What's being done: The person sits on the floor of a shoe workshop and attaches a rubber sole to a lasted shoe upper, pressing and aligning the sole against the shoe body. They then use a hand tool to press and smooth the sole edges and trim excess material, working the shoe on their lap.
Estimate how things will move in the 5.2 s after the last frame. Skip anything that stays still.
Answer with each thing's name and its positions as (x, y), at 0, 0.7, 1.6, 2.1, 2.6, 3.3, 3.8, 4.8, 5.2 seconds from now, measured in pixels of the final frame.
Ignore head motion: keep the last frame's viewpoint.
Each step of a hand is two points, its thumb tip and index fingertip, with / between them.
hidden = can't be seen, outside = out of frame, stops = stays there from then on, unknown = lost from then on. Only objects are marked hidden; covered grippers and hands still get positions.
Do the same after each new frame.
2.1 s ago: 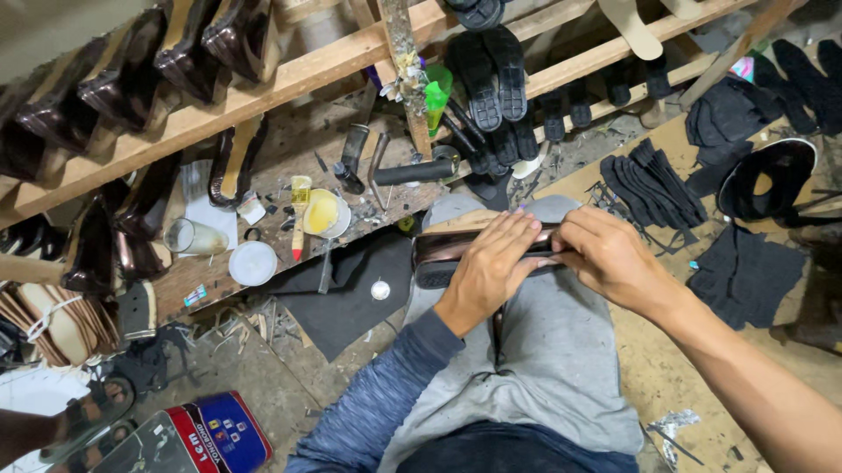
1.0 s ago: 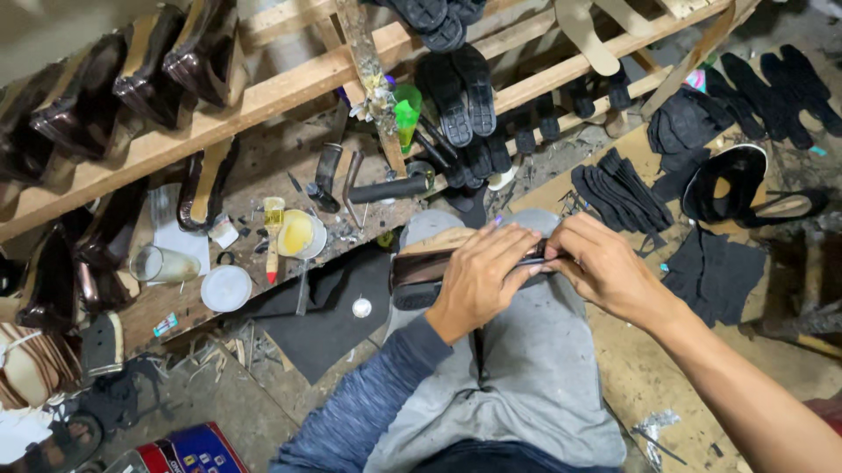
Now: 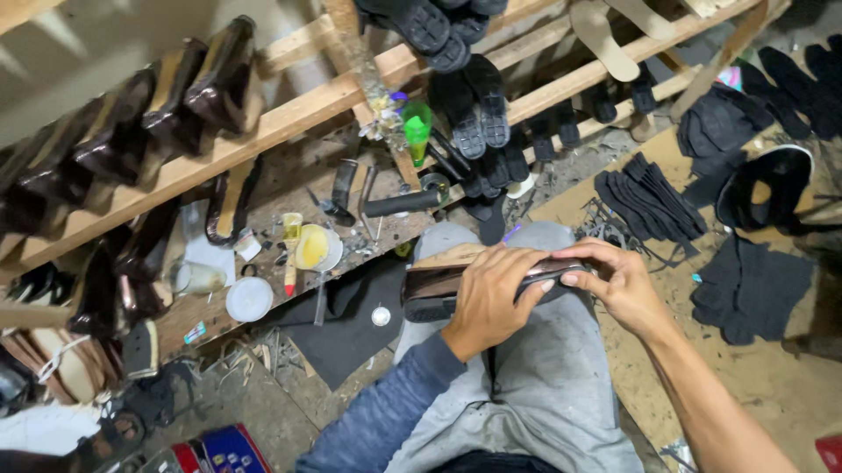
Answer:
glossy brown shoe on a last with black rubber sole: (482, 281) (481, 289) (488, 296) (481, 301) (470, 299) (477, 292) stops
left hand: (547, 286)/(542, 255) (470, 302)/(453, 262) (474, 325)/(465, 295) (468, 334)/(457, 296) (440, 325)/(432, 298) (485, 329)/(479, 307) (499, 308)/(484, 304) (480, 321)/(471, 314) (481, 312)/(472, 307)
right hand: (563, 280)/(557, 259) (483, 321)/(490, 244) (484, 326)/(512, 292) (484, 328)/(496, 313) (463, 330)/(491, 293) (526, 315)/(525, 293) (528, 316)/(533, 294) (505, 319)/(508, 301) (502, 312)/(512, 299)

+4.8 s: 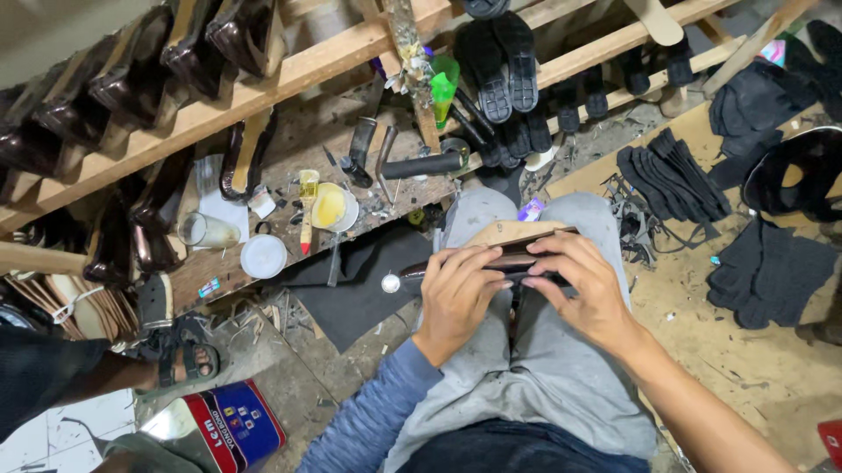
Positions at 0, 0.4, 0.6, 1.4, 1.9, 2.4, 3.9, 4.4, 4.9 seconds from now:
glossy brown shoe on a last with black rubber sole: (508, 258) (508, 252) (514, 254) (501, 261) (505, 249) (503, 259) (527, 251) (548, 250) (560, 249)
left hand: (504, 285)/(496, 276) (506, 275)/(499, 269) (509, 274)/(501, 268) (487, 286)/(480, 282) (492, 279)/(483, 271) (479, 287)/(470, 282) (492, 265)/(484, 260) (551, 253)/(548, 237) (548, 239)/(546, 217)
right hand: (530, 284)/(536, 265) (527, 277)/(539, 263) (531, 273)/(542, 260) (510, 281)/(520, 270) (507, 280)/(508, 268) (500, 279)/(508, 269) (496, 283)/(503, 272) unknown

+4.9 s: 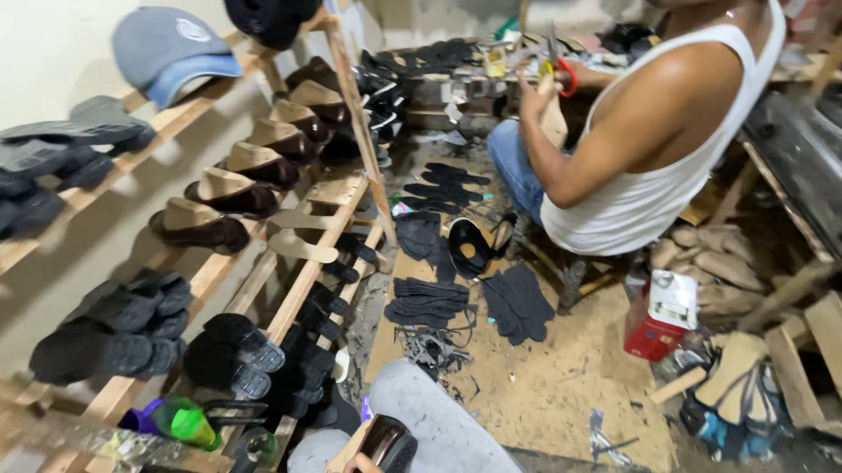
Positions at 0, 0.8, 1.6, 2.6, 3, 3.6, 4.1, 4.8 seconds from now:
glossy brown shoe on a last with black rubber sole: (376, 447) outside outside outside outside outside outside outside
left hand: (377, 437)/(360, 424) outside outside outside outside outside outside outside

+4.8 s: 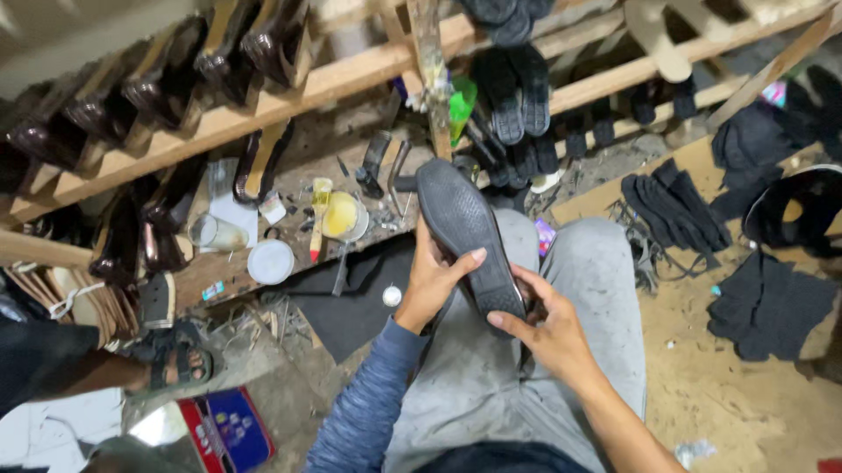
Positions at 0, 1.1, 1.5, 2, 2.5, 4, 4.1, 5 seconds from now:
glossy brown shoe on a last with black rubber sole: (471, 243) (499, 247) (476, 315) (474, 326) (468, 319) (508, 362) (504, 360) (503, 346)
cobbler's hammer with curved metal head and black handle: (408, 183) (408, 183) (408, 183) (408, 183) (415, 176) (607, 367) (596, 356) (590, 312)
left hand: (483, 258)/(441, 195) (501, 288)/(448, 207) (438, 270)/(440, 222) (459, 249)/(482, 277) (439, 245)/(472, 278) (525, 248)/(554, 274) (519, 245)/(546, 275) (508, 239)/(538, 275)
right hand: (493, 319)/(507, 269) (509, 306)/(534, 251) (522, 325)/(499, 307) (470, 192)/(465, 178) (443, 188)/(427, 166) (598, 340)/(580, 322) (584, 324)/(565, 310) (570, 279)/(556, 280)

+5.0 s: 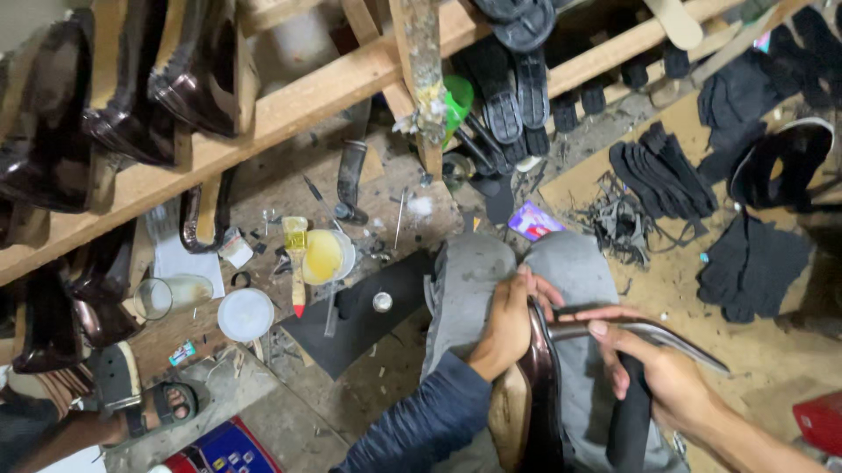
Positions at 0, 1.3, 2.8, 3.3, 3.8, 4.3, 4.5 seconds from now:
glossy brown shoe on a last with black rubber sole: (529, 392) (570, 385) (577, 438) (568, 439) (542, 407) (558, 378) (556, 369)
cobbler's hammer with curved metal head and black handle: (634, 368) (710, 391) outside outside outside outside outside
left hand: (521, 267)/(557, 303) (565, 285)/(616, 297) (639, 402)/(646, 428) (654, 454)/(662, 401) (538, 402)/(544, 370) (580, 388)/(564, 374) (583, 389)/(542, 357)
right hand: (604, 323)/(584, 318) (672, 350)/(637, 321) (690, 456)/(673, 417) (679, 447)/(665, 412) outside/(611, 456) outside outside/(645, 465)

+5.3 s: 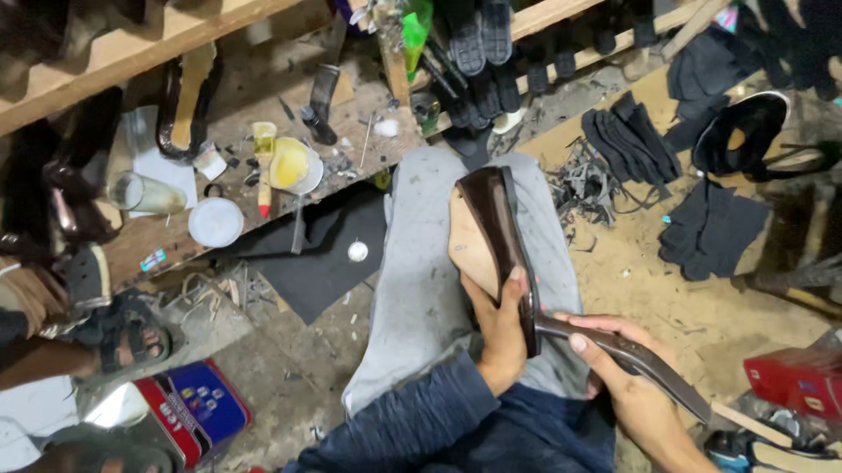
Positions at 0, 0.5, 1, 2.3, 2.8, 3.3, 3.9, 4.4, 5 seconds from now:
glossy brown shoe on a last with black rubber sole: (495, 252) (493, 253) (495, 251) (494, 255) (490, 268) (464, 163) (473, 146) (512, 115) (510, 143)
cobbler's hammer with curved metal head and black handle: (618, 363) (618, 352) (606, 330) (589, 256) (584, 251) (537, 368) (516, 364) hidden hidden
left hand: (514, 272)/(473, 250) (517, 279)/(476, 252) (517, 280)/(474, 252) (518, 283)/(486, 253) (481, 263)/(510, 265) (430, 184)/(438, 162) (441, 159)/(455, 141) (506, 107)/(507, 110) (510, 130)/(504, 154)
right hand: (574, 347)/(571, 330) (569, 333)/(567, 316) (575, 311)/(569, 300) (551, 226)/(548, 222) (558, 219)/(545, 216) (554, 388)/(529, 374) (551, 314)/(537, 291) (608, 59)/(598, 44) (562, 100)/(544, 113)

